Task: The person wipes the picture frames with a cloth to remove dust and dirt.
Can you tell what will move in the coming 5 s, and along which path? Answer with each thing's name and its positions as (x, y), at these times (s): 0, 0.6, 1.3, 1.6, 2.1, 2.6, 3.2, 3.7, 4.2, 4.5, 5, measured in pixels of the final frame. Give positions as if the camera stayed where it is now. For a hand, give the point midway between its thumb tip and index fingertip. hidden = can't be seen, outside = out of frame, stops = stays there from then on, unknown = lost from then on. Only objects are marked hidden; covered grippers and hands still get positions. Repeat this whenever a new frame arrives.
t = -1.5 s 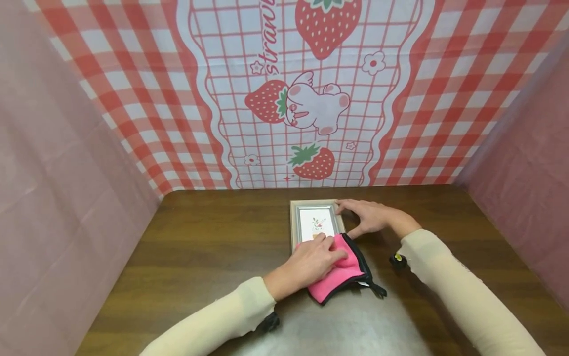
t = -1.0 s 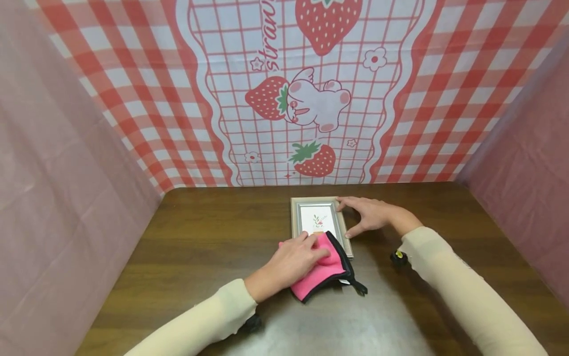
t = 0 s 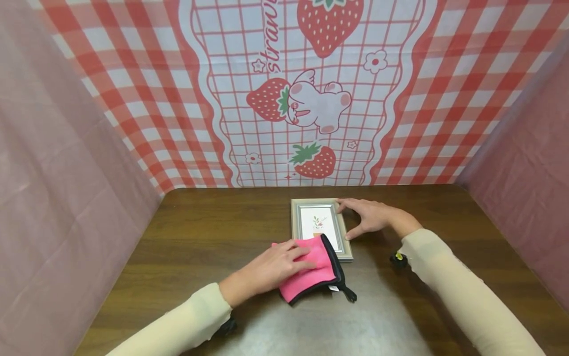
pink cloth with black trim: (307, 266) (309, 266) (312, 264) (314, 263) (305, 250) (288, 237) (282, 232) (282, 235) stops
left hand: (315, 266) (309, 275) (312, 266) (312, 261) (304, 253) (284, 240) (280, 233) (286, 242) (291, 244) (298, 244) (303, 248)

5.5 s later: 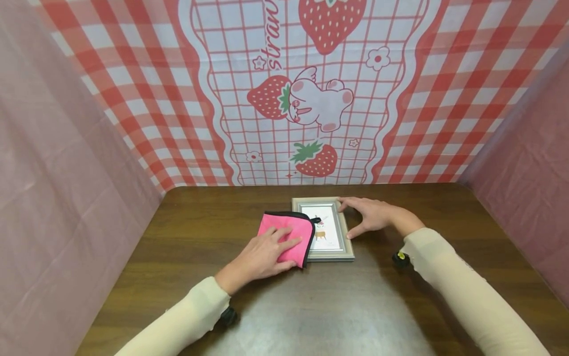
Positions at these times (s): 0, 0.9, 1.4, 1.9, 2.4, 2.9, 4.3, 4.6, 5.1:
pink cloth with black trim: (285, 237) (285, 218) (285, 212) (285, 214) (284, 224) (284, 236) (285, 211) stops
left hand: (304, 250) (306, 226) (305, 218) (305, 219) (305, 232) (306, 247) (306, 217) stops

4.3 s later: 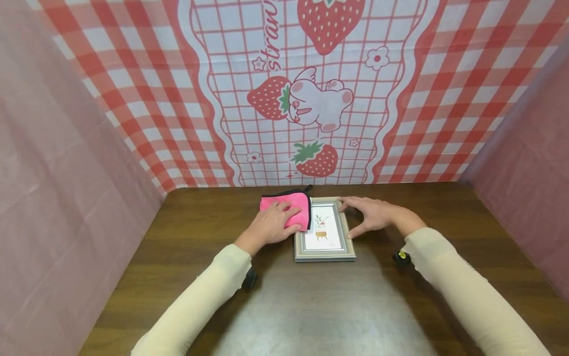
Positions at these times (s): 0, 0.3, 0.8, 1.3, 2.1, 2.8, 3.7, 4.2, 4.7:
pink cloth with black trim: (285, 212) (285, 211) (285, 212) (284, 230) (284, 238) (283, 213) (285, 210) (285, 210) (285, 215)
left hand: (306, 217) (307, 215) (306, 218) (307, 238) (300, 245) (292, 212) (295, 198) (295, 201) (296, 208)

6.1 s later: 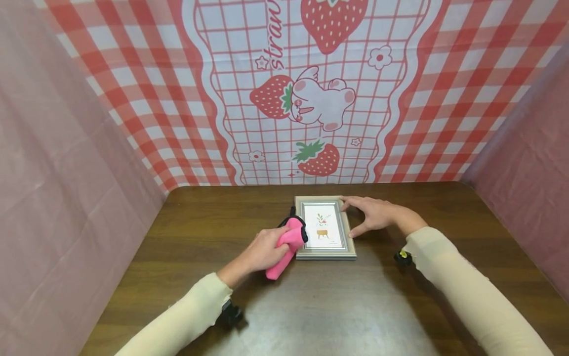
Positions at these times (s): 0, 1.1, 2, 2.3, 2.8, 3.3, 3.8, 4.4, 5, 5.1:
pink cloth with black trim: (286, 246) (286, 217) (287, 216) (288, 224) (288, 239) (288, 248) (288, 243) (289, 223) (287, 212) (287, 212)
left hand: (294, 240) (297, 207) (296, 206) (296, 217) (296, 233) (296, 241) (296, 236) (296, 219) (297, 205) (297, 204)

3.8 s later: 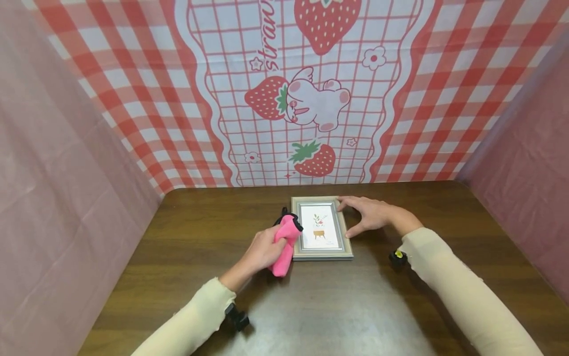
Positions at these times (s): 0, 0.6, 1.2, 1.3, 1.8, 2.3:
pink cloth with black trim: (284, 244) (285, 224) (284, 213) (284, 213) (276, 214) (266, 217)
left hand: (292, 237) (292, 219) (293, 206) (293, 205) (287, 206) (276, 215)

